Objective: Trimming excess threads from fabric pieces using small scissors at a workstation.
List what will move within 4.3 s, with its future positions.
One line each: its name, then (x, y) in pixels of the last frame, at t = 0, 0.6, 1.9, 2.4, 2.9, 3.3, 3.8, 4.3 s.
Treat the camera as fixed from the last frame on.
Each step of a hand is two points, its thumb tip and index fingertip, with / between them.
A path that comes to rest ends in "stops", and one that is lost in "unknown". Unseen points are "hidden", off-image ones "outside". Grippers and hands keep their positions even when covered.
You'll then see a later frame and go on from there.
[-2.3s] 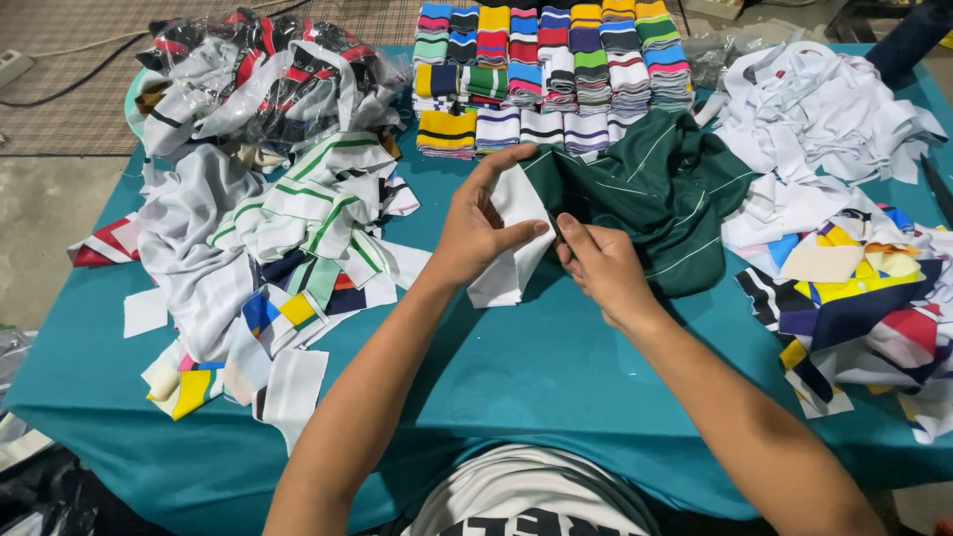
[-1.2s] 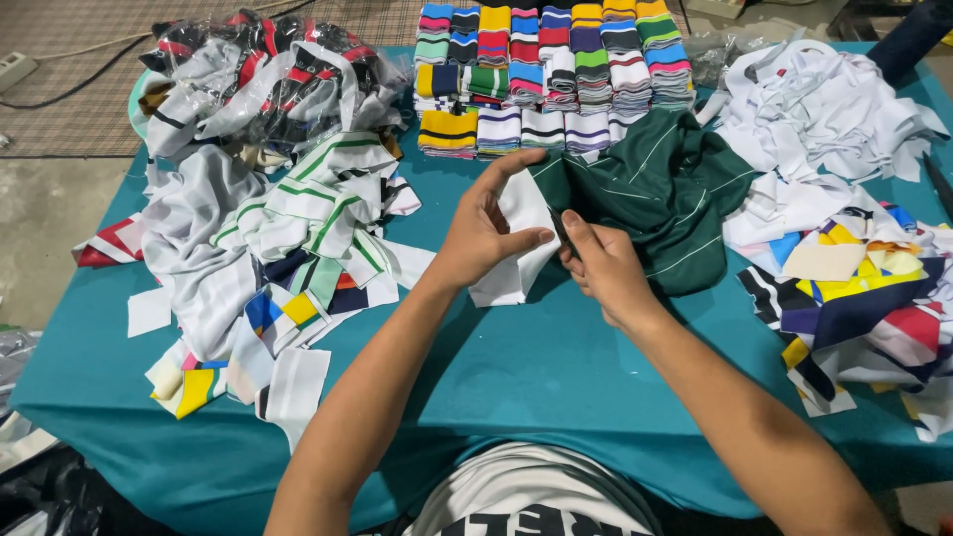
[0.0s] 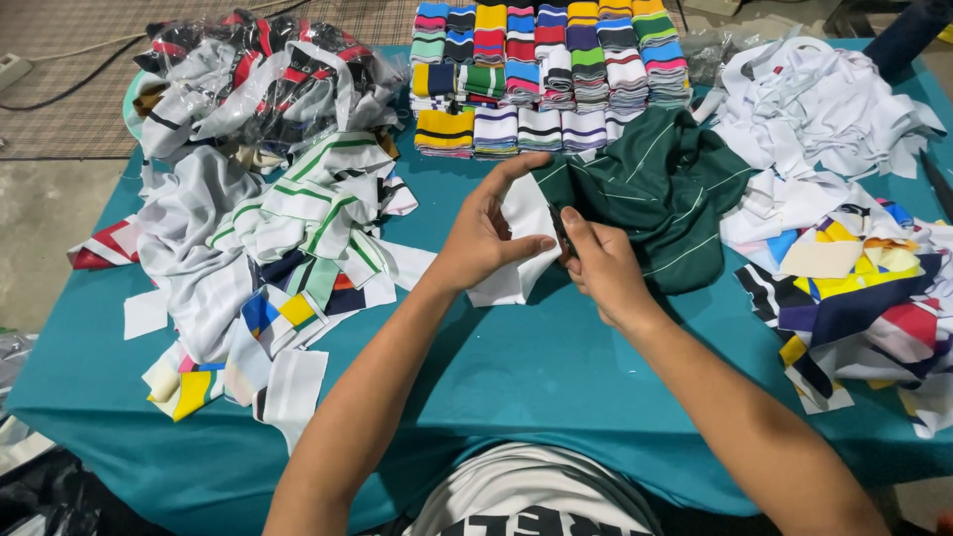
dark green pinstriped fabric: (654, 192) (655, 193) (656, 194) (658, 193) (659, 194) (660, 194) (656, 197) (623, 199)
white fabric strip: (520, 241) (522, 243) (523, 243) (526, 247) (527, 248) (529, 251) (520, 246) (486, 248)
red-handled thread snips: (564, 238) (565, 239) (565, 237) (568, 238) (571, 237) (572, 237) (573, 235) (629, 204)
left hand: (554, 243)/(543, 156) (558, 247)/(546, 158) (558, 250)/(551, 162) (561, 257)/(558, 164) (561, 259)/(562, 165) (563, 262)/(566, 170) (552, 250)/(549, 158) (463, 190)/(464, 145)
right hand: (568, 208)/(566, 260) (567, 209)/(567, 259) (570, 209)/(564, 256) (570, 209)/(564, 256) (572, 206)/(563, 254) (574, 207)/(564, 255) (577, 207)/(567, 257) (625, 211)/(625, 194)

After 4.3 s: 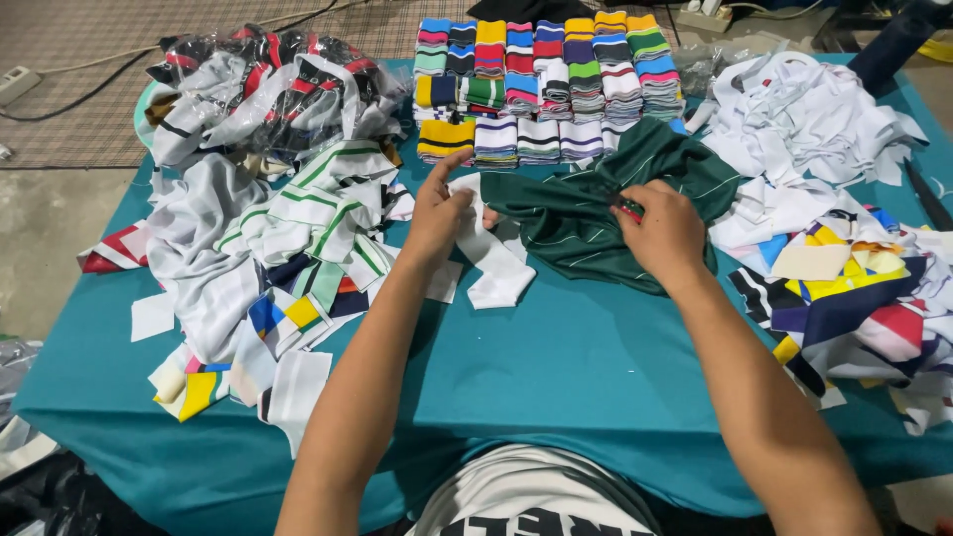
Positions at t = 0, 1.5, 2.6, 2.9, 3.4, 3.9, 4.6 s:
dark green pinstriped fabric: (619, 203) (644, 214) stops
white fabric strip: (488, 250) (504, 250) (519, 243) (518, 243) (520, 244) (525, 243) (530, 243)
red-handled thread snips: (625, 208) (585, 231) (571, 252) stops
left hand: (466, 194)/(467, 151) (520, 198)/(525, 163) (539, 225)/(531, 146) (541, 226)/(533, 148) (539, 230)/(536, 152) (547, 235)/(545, 154) (549, 240)/(550, 153)
right hand: (622, 215)/(622, 198) (560, 227)/(565, 221) (568, 228)/(550, 226) stops

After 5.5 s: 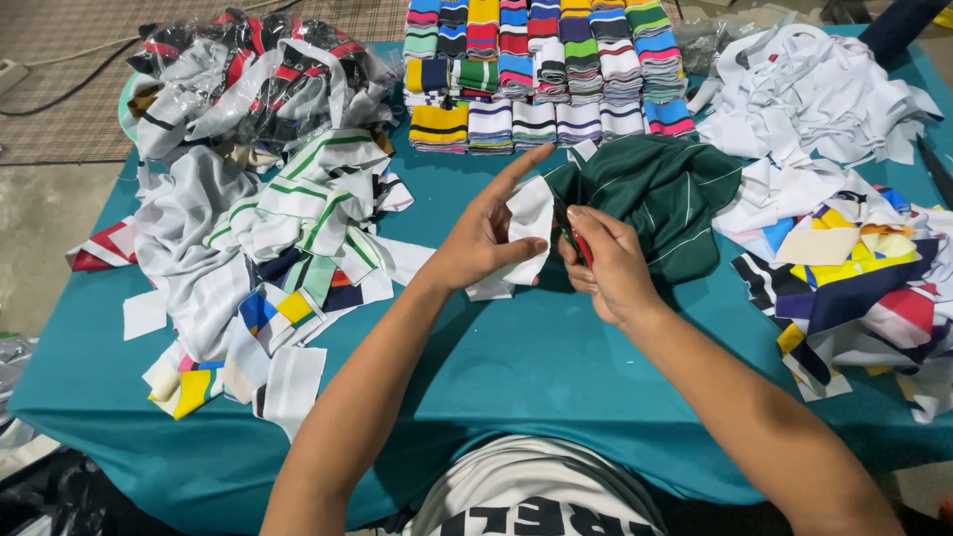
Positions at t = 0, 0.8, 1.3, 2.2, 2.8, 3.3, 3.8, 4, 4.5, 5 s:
dark green pinstriped fabric: (648, 199) (650, 200) (648, 200) (650, 201) (616, 209) (599, 183) (609, 206) (610, 210) (642, 194) (643, 195)
white fabric strip: (524, 237) (526, 241) (525, 243) (527, 243) (497, 247) (469, 233) (480, 246) (492, 242) (497, 239) (507, 240)
red-handled thread snips: (576, 240) (579, 240) (577, 240) (579, 239) (635, 186) (733, 145) (691, 161) (669, 168) (556, 250) (557, 249)
left hand: (547, 242)/(547, 142) (544, 249)/(549, 146) (544, 254)/(555, 148) (540, 257)/(561, 149) (489, 178)/(512, 155) (452, 178)/(446, 102) (481, 190)/(494, 144) (496, 185)/(507, 140) (518, 208)/(501, 129) (533, 224)/(513, 131)
right hand: (573, 212)/(556, 218) (576, 213)/(560, 222) (573, 212)/(558, 224) (574, 209)/(558, 221) (601, 185)/(623, 177) (716, 143)/(736, 119) (679, 169)/(693, 141) (640, 167)/(669, 134) (557, 223)/(535, 258) (556, 216)/(554, 256)

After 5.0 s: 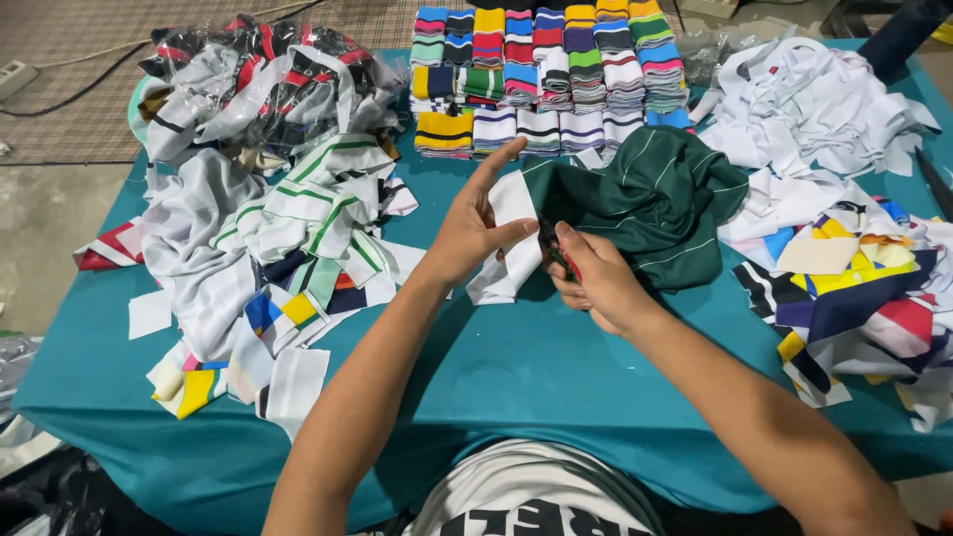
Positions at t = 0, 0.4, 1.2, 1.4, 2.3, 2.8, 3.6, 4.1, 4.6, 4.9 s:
white fabric strip: (511, 244) (513, 242) (515, 242) (516, 242) (521, 243) stops
red-handled thread snips: (560, 253) (558, 246) (558, 245) (559, 246) (563, 245) (564, 244) (569, 245) (572, 244) (576, 243) (599, 211)
left hand: (537, 228)/(518, 136) (538, 218)/(512, 134) (540, 224)/(514, 134) (541, 225)/(515, 134) (544, 232)/(517, 138) (547, 238)/(522, 138) (558, 249)/(541, 145) (561, 256)/(548, 150) (554, 251)/(547, 150) (507, 185)/(524, 160)
right hand: (559, 221)/(557, 260) (559, 221)/(553, 257) (562, 220)/(557, 256) (560, 221)/(557, 257) (565, 219)/(555, 254) (569, 218)/(558, 251) (572, 216)/(561, 248) (576, 215)/(562, 247) (576, 210)/(561, 244) (587, 204)/(586, 221)

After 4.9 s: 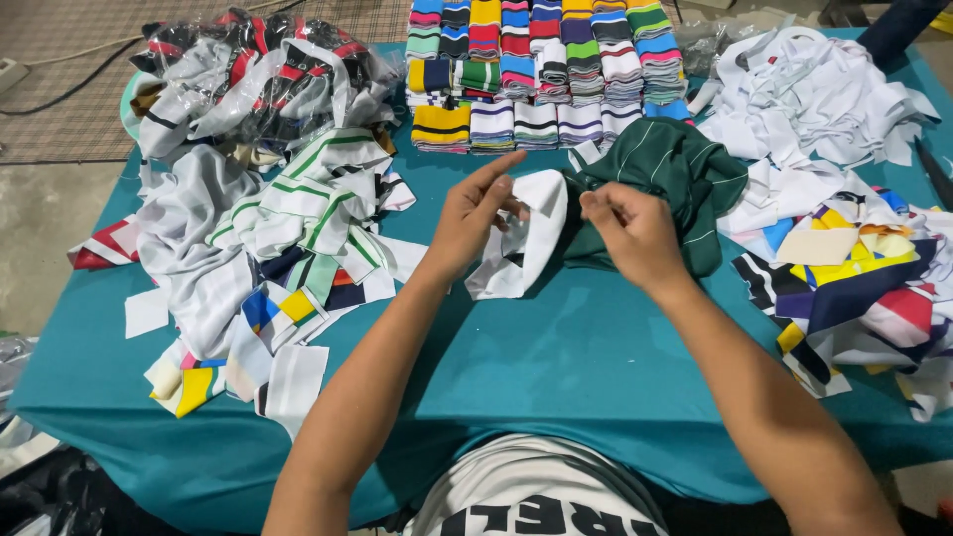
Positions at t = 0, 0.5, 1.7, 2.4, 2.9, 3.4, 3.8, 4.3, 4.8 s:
white fabric strip: (526, 238) (510, 252) (515, 238) (507, 239) stops
red-handled thread snips: (599, 204) (612, 202) (608, 194) (554, 227) (554, 218) (543, 225) (545, 217) stops
left hand: (506, 179)/(522, 154) (524, 225)/(525, 185) (517, 188)/(517, 153) (529, 208)/(528, 139) (512, 209)/(519, 140) (512, 216)/(530, 149) (515, 220)/(531, 147) (519, 225)/(536, 152) (518, 228)/(539, 157)
right hand: (586, 197)/(585, 215) (610, 209)/(609, 197) (594, 186)/(574, 197) (563, 205)/(552, 262) (574, 207)/(573, 261) (546, 205)/(546, 254) (553, 203)/(546, 241) stops

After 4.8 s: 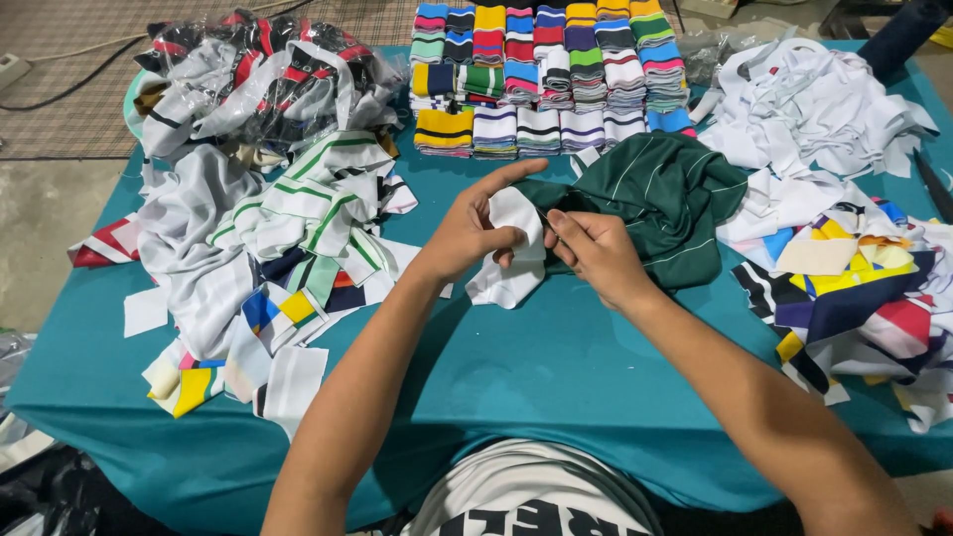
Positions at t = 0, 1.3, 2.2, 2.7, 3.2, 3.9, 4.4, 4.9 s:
dark green pinstriped fabric: (652, 203) (652, 201) (654, 202) (655, 203) (634, 204) stops
white fabric strip: (512, 252) (512, 257) (512, 261) (514, 262) (506, 261) (503, 262) (517, 258) (544, 286)
red-handled thread snips: (549, 225) (554, 224) (554, 230) (554, 231) (599, 219) (568, 191) stops
left hand: (521, 234)/(543, 164) (543, 219)/(549, 189) (549, 231)/(560, 184) (540, 243)/(552, 193) (496, 192)/(485, 145) (532, 228)/(532, 226) (547, 216)/(546, 240) (586, 257)/(559, 294)
right hand: (558, 212)/(550, 244) (562, 210)/(549, 242) (558, 213)/(554, 253) (559, 215)/(557, 253) (582, 211)/(588, 229) (625, 213)/(602, 228) (536, 235)/(563, 255) (555, 268)/(526, 212)

